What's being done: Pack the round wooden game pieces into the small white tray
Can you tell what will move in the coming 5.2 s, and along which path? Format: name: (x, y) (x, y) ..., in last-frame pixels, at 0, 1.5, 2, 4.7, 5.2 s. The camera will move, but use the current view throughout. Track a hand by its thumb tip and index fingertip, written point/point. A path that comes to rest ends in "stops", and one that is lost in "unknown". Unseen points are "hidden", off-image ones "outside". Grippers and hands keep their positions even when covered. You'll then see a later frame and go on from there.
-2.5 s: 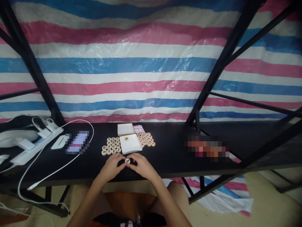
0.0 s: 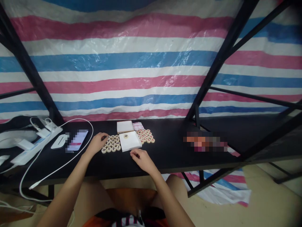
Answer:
round wooden piece with black marking: (126, 136) (97, 136) (103, 139) stops
left hand: (108, 137)/(109, 136) (98, 138)/(97, 136) (104, 139)/(104, 137) unknown
right hand: (132, 154)/(129, 155) (133, 153)/(131, 155) (133, 153)/(131, 154) (136, 154)/(132, 153) (140, 150)/(136, 149)

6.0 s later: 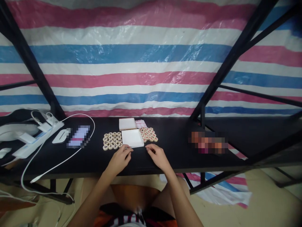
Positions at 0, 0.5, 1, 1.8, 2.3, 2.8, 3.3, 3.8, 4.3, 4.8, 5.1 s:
round wooden piece with red marking: hidden hidden (156, 140) (155, 142) (142, 140) (139, 143) stops
round wooden piece with red marking: hidden hidden hidden hidden hidden hidden hidden (152, 140) (142, 141) (134, 145) (135, 145)
right hand: (148, 149)/(145, 148) (148, 149)/(145, 149) (148, 150)/(145, 149) (157, 145)/(155, 143) (143, 142)/(140, 141) (140, 144)/(138, 145) (139, 144)/(140, 145) (152, 144)/(150, 140) (142, 142)/(139, 142) (133, 146)/(134, 148) (135, 144)/(135, 147)

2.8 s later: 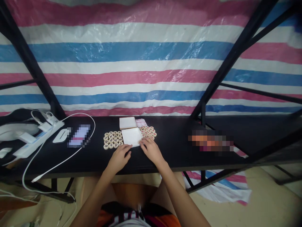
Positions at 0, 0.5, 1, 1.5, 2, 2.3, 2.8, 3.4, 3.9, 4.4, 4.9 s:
round wooden piece with red marking: hidden hidden (153, 139) (143, 139) (135, 144) (136, 143) stops
round wooden piece with red marking: hidden hidden hidden hidden hidden hidden (149, 139) (142, 139) (133, 145) stops
round wooden piece with red marking: hidden hidden hidden hidden hidden hidden hidden hidden hidden (147, 136) (138, 138)
right hand: (141, 143)/(139, 144) (140, 143)/(141, 144) (153, 143)/(151, 138) (143, 140)/(140, 140) (134, 145)/(135, 147) (136, 143)/(136, 145) (151, 142)/(147, 138) (142, 139)/(140, 138) (135, 146)/(131, 145) (149, 143)/(146, 138) (138, 139)/(136, 136)

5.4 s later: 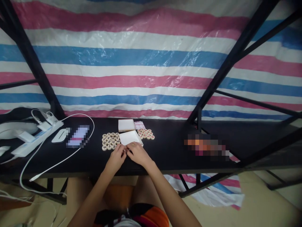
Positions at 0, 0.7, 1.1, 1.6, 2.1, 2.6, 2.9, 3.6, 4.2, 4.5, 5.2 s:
round wooden piece with red marking: (153, 137) (154, 140) (138, 143) stops
round wooden piece with red marking: hidden hidden hidden (149, 135) (146, 138) (135, 143) stops
round wooden piece with red marking: hidden hidden hidden hidden hidden hidden hidden (145, 137) (133, 142) (131, 143) (132, 144)
right hand: (127, 150)/(126, 150) (155, 141)/(155, 142) (138, 142)/(136, 143) (151, 139)/(148, 135) (147, 140)/(146, 138) (135, 143)/(134, 144) (136, 143)/(135, 144) (148, 141)/(145, 136) (133, 144)/(131, 143) (132, 146)/(129, 144) (132, 145)/(131, 145)

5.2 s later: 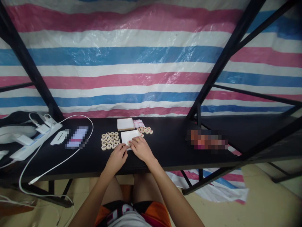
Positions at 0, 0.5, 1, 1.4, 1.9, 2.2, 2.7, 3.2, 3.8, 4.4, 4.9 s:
round wooden piece with red marking: hidden (143, 134) (139, 137) (126, 142) stops
round wooden piece with red marking: hidden hidden hidden (151, 131) (151, 132) (147, 132) (138, 136) (138, 139) stops
round wooden piece with red marking: hidden hidden hidden hidden hidden hidden hidden (147, 133) (130, 136) (134, 138) (136, 137)
right hand: (131, 143)/(130, 144) (148, 141)/(143, 134) (139, 137)/(138, 136) (129, 144)/(125, 144) (152, 137)/(151, 133) (147, 135)/(147, 134) (137, 136)/(135, 137) (149, 137)/(147, 133) (130, 138)/(130, 137) (135, 138)/(134, 139) (139, 137)/(136, 138)

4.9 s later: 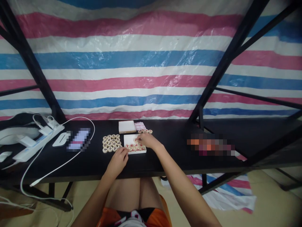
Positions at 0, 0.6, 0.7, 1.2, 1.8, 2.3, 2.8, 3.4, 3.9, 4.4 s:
round wooden piece with red marking: hidden hidden hidden hidden (147, 132) (132, 141) (132, 141) (132, 142) (132, 142) hidden
round wooden piece with red marking: hidden hidden hidden hidden hidden hidden hidden (145, 134) (137, 132) (127, 141)
right hand: (141, 140)/(137, 140) (137, 141)/(135, 137) (135, 137)/(133, 137) (143, 134)/(138, 134) (147, 134)/(147, 134) (132, 142)/(131, 143) (131, 141)/(132, 142) (148, 139)/(144, 135) (137, 134)/(136, 133) (126, 143)/(127, 142)

